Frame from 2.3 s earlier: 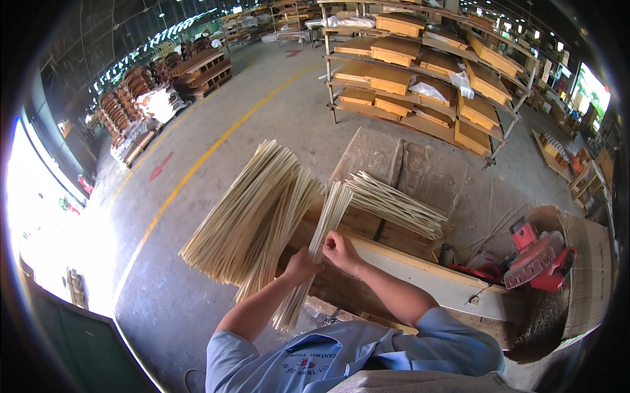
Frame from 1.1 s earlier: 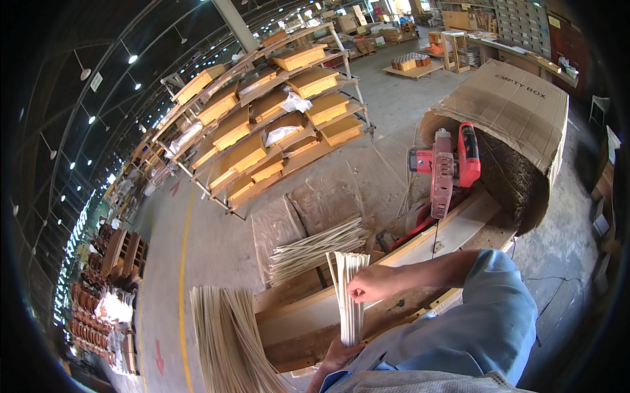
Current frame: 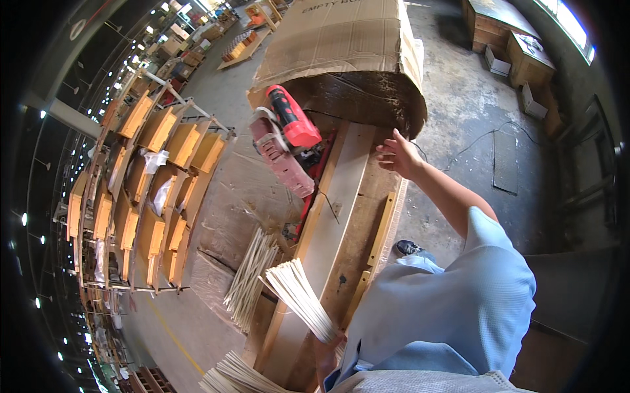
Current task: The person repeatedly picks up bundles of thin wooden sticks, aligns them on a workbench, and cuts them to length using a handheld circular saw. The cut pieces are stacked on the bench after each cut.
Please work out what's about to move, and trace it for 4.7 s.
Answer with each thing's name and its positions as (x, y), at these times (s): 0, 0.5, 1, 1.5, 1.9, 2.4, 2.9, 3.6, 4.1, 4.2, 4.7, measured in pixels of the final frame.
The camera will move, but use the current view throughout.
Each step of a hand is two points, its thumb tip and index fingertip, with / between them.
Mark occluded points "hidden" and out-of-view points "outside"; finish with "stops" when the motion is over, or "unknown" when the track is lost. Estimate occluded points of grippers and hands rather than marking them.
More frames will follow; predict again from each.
bundle of thin wooden sticks: (313, 314) (306, 310) (266, 346) (263, 339) (279, 360) (281, 359) (283, 365) (282, 366) (281, 377) (279, 375) hidden
bundle of thin wooden sticks: outside outside outside outside outside outside (274, 392) outside outside outside outside
left hand: (345, 335)/(334, 326) (333, 321)/(324, 312) (306, 343)/(285, 339) (290, 338)/(284, 335) (294, 357)/(293, 364) (292, 385)/outside (303, 392)/outside outside outside outside outside/(265, 389)
right hand: (380, 142)/(370, 155) (313, 321)/(305, 319) (292, 373)/(256, 361) (270, 358)/(268, 354) (273, 367)/(279, 367) (279, 360)/(282, 357) (276, 359)/(282, 363) (284, 376)/(289, 364) (284, 382)/(289, 375) (285, 379)/(290, 374) (267, 382)/(264, 375)

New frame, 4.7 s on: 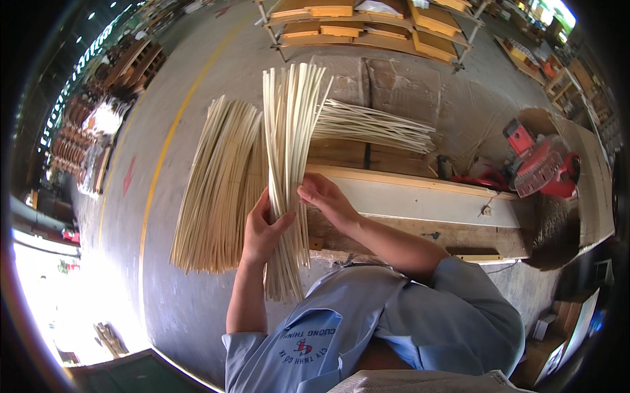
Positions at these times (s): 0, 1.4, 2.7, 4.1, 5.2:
bundle of thin wooden sticks: (285, 187) (333, 132) (301, 121) (237, 132) (266, 187)
left hand: (294, 214)/(281, 186) (323, 109)/(324, 102) (320, 114)/(314, 109) (253, 116)/(247, 114) (270, 165)/(258, 161)
right hand: (302, 188)/(299, 177) (329, 137)/(329, 124) (341, 137)/(342, 121) (355, 141)/(356, 142) (281, 157)/(282, 164)

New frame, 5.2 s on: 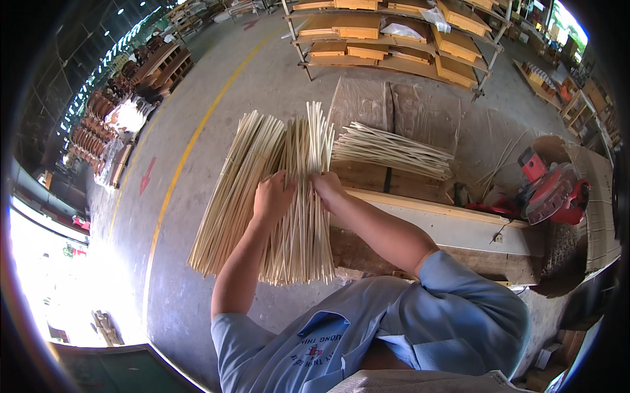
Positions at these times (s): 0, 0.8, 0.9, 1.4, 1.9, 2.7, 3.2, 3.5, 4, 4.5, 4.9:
bundle of thin wooden sticks: (290, 201) (307, 196) stops
small bundle of a few wooden sticks: (320, 177) (347, 186) (349, 186) (373, 190) (363, 201) (370, 205) (368, 204) (369, 205) (364, 201) (369, 197) (357, 199)
left hand: (296, 181)/(284, 175) (311, 208)/(313, 192) (319, 206)/(325, 191) (319, 209)/(324, 200) (321, 213)/(326, 202) (362, 209)/(359, 186) (361, 207)/(353, 181) (359, 205)/(352, 181) (354, 200)/(353, 180) (352, 207)/(355, 186) (347, 231)/(352, 207)
right hand: (307, 174)/(307, 180) (335, 179)/(333, 182) (336, 180)/(334, 183) (364, 182)/(361, 185) (357, 190)/(354, 195) (374, 205)/(373, 210) (366, 213)/(365, 216) (360, 214)/(359, 216) (352, 207)/(351, 208) (354, 201)/(354, 208) (339, 199)/(342, 209)

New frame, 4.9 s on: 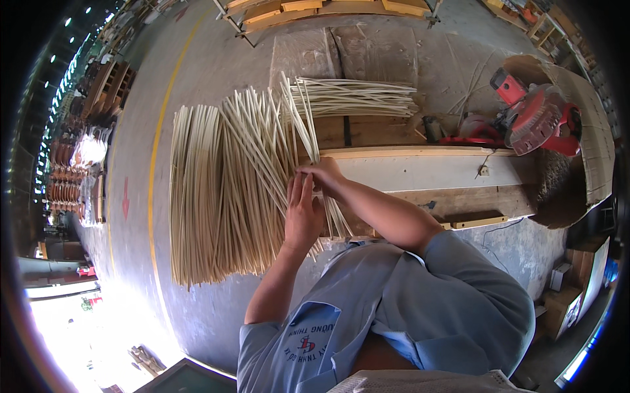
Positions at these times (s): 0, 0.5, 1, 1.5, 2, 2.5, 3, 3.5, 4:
small bundle of a few wooden sticks: (315, 162) (330, 165) (383, 136) (448, 117) (435, 131) (398, 178) (381, 165) (430, 191) (444, 183)
left hand: (311, 200)/(309, 174) (317, 202)/(321, 183) (310, 199)/(309, 179) (315, 190)/(312, 176) (434, 190)/(431, 150) (470, 195)/(471, 189) (459, 188)/(456, 173) (432, 202)/(445, 183) (401, 189)/(402, 175)
right hand: (296, 168)/(303, 176) (316, 166)/(320, 174) (368, 142)/(371, 148) (433, 161)/(429, 165) (437, 183)/(432, 179) (413, 206)/(409, 197) (409, 202)/(406, 194) (462, 212)/(464, 206) (471, 187)/(476, 180)

